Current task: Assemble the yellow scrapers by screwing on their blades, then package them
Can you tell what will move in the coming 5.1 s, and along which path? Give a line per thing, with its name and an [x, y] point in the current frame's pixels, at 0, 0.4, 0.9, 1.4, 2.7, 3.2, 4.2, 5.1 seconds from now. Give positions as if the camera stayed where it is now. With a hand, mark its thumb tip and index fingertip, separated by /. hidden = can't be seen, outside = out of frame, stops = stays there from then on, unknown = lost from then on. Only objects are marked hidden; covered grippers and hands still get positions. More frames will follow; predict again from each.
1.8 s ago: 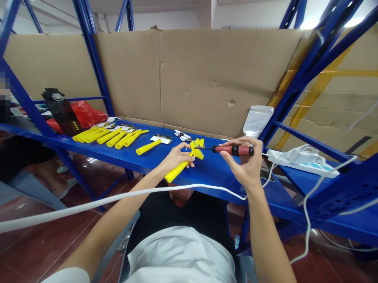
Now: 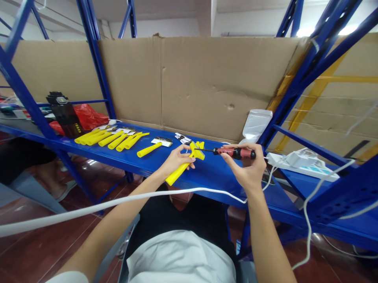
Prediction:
red and black screwdriver: [233, 153] [228, 156] [242, 141] [236, 149] [233, 148] [229, 149] [232, 151] [236, 149]
yellow scraper with blade: [182, 167] [183, 158] [183, 158] [192, 165] [206, 145] [216, 152] [215, 152] [219, 158]
left hand: [199, 160]/[191, 151] [193, 151]/[186, 143] [193, 150]/[184, 141] [205, 158]/[198, 149] [206, 158]/[209, 161] [215, 177]/[213, 171] [214, 177]/[215, 173] [213, 177]/[215, 169]
right hand: [222, 154]/[237, 147] [216, 156]/[224, 152] [235, 148]/[238, 144] [220, 155]/[221, 155] [213, 154]/[224, 157] [206, 158]/[220, 157] [208, 156]/[223, 157] [217, 147]/[225, 155]

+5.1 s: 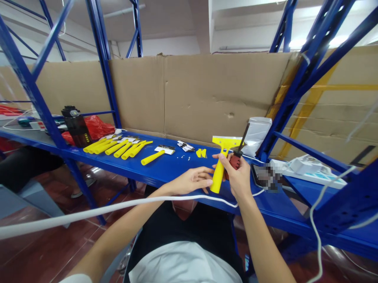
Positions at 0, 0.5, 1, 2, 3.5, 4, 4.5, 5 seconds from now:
red and black screwdriver: [237, 156] [239, 152] [235, 153] [234, 154] [271, 164] [272, 165] [259, 160] [252, 159]
yellow scraper with blade: [221, 165] [227, 166] [225, 167] [224, 167] [245, 157] [246, 159] [235, 154] [228, 151]
black and white packaging card: [186, 147] [188, 146] [189, 145] [191, 143] [216, 168] [225, 165] [219, 164] [213, 159]
left hand: [215, 184]/[218, 176] [195, 150]/[186, 142] [192, 152]/[186, 140] [196, 149]/[190, 138] [202, 171]/[225, 154] [221, 190]/[217, 147] [223, 189]/[210, 144] [221, 183]/[205, 141]
right hand: [218, 154]/[226, 162] [224, 150]/[231, 154] [221, 151]/[228, 154] [219, 153]/[224, 155] [253, 149]/[258, 155] [252, 149]/[259, 156] [240, 149]/[243, 155] [232, 150]/[256, 140]

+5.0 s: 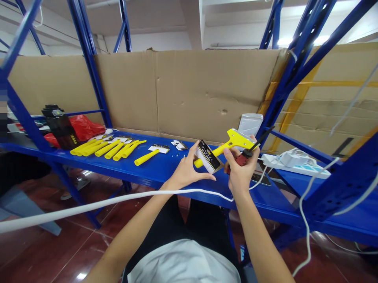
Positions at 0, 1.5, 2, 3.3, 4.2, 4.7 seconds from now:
red and black screwdriver: [245, 155] [226, 156] [233, 154] [248, 160] [233, 158] [236, 157]
yellow scraper with blade: [222, 149] [197, 150] [199, 152] [178, 157] [187, 173] [187, 173]
black and white packaging card: [208, 157] [196, 148] [207, 143] [182, 130] [201, 152] [205, 155]
left hand: [216, 180]/[200, 139] [204, 158]/[179, 135] [206, 160]/[184, 135] [185, 140]/[184, 145] [199, 145]/[198, 163] [208, 164]/[199, 166]
right hand: [226, 148]/[249, 136] [210, 156]/[213, 152] [217, 151]/[221, 156] [228, 151]/[229, 154] [215, 155]/[221, 145] [219, 152]/[218, 152]

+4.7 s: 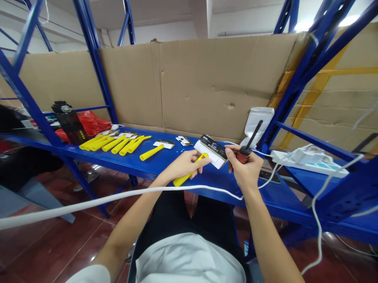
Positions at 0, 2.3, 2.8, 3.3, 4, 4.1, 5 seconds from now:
red and black screwdriver: [244, 153] [241, 153] [240, 153] [239, 152] [238, 153] stops
yellow scraper with blade: [192, 169] [97, 138] [117, 141] [135, 144] [153, 152] [153, 153] [157, 154]
black and white packaging card: [211, 151] [110, 127] [131, 130] [151, 132] [166, 144] [166, 144] [171, 144]
yellow scraper handle: [138, 144] [138, 144] [138, 144] hidden hidden hidden [148, 134]
left hand: [214, 159]/[204, 162] [117, 121]/[114, 119] unknown
right hand: [226, 148]/[225, 148] [222, 148]/[221, 151] [221, 149]/[221, 151] [220, 149]/[220, 152] stops

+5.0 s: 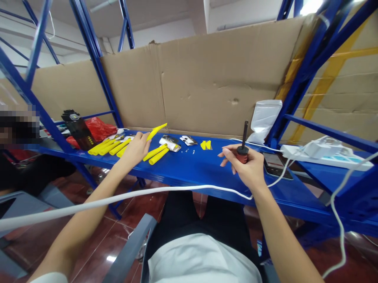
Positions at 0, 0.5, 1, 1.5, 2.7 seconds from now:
red and black screwdriver: [242, 152] [244, 152] [243, 151] [237, 149] [248, 145]
yellow scraper handle: [151, 136] [176, 132] [202, 149] [216, 156] [230, 154]
left hand: [150, 140]/[152, 134] [171, 144]/[172, 130] [201, 153]/[201, 150] [221, 159]/[218, 156] [212, 148]/[211, 146]
right hand: [223, 149]/[222, 151] [225, 148]/[223, 150] [225, 147]/[226, 146] [219, 150]/[227, 147] [228, 143]/[239, 139]

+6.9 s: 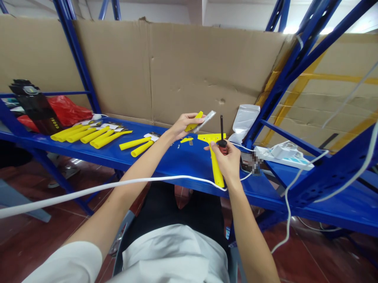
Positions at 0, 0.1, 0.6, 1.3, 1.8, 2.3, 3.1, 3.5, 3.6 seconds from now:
red and black screwdriver: [223, 145] [223, 144] [225, 144] [231, 146] [230, 145] [229, 146] [237, 149] [231, 147] [230, 146]
metal scraper blade: [205, 121] [210, 126] [214, 138] [217, 139] [219, 138] [220, 139] [223, 137] [216, 139] [216, 139]
yellow plastic clamp plate: [195, 120] [198, 125] [207, 132] [205, 130] [201, 129] [202, 130] [198, 123] [203, 119] [210, 126]
left hand: [206, 122]/[206, 120] [208, 127]/[208, 125] [213, 138]/[214, 136] [214, 134]/[214, 139] [213, 139]/[212, 139] [213, 140]/[210, 140] [206, 120]/[209, 121] [209, 119]/[212, 125] [213, 125]/[216, 132]
right hand: [210, 141]/[211, 148] [210, 141]/[210, 148] [210, 140]/[211, 147] [217, 137]/[213, 149] [216, 138]/[213, 149] [216, 138]/[213, 151] [223, 137]/[217, 151] [216, 139]/[214, 152] [216, 139]/[213, 152]

